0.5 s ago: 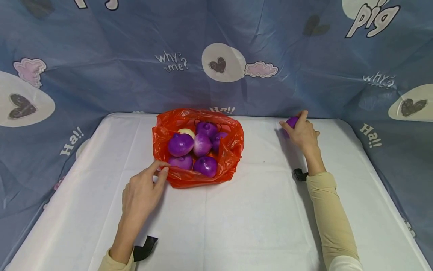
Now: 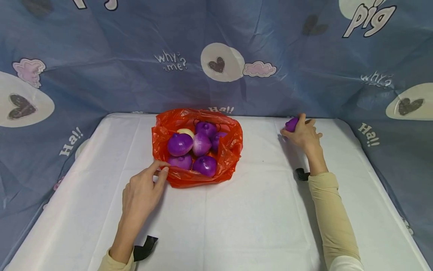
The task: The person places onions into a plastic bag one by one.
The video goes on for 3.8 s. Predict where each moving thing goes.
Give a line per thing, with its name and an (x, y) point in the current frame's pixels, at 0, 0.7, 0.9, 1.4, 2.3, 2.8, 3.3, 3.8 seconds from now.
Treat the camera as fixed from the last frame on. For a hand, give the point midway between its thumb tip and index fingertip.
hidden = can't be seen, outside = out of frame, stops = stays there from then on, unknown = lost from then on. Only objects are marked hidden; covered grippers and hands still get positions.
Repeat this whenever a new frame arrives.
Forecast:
purple onion: (294, 125) (298, 130) (299, 131) (297, 131) (269, 118) (239, 117) (216, 125) (209, 129)
right hand: (287, 124) (289, 128) (291, 131) (292, 131) (262, 118) (232, 117) (209, 126) (202, 128)

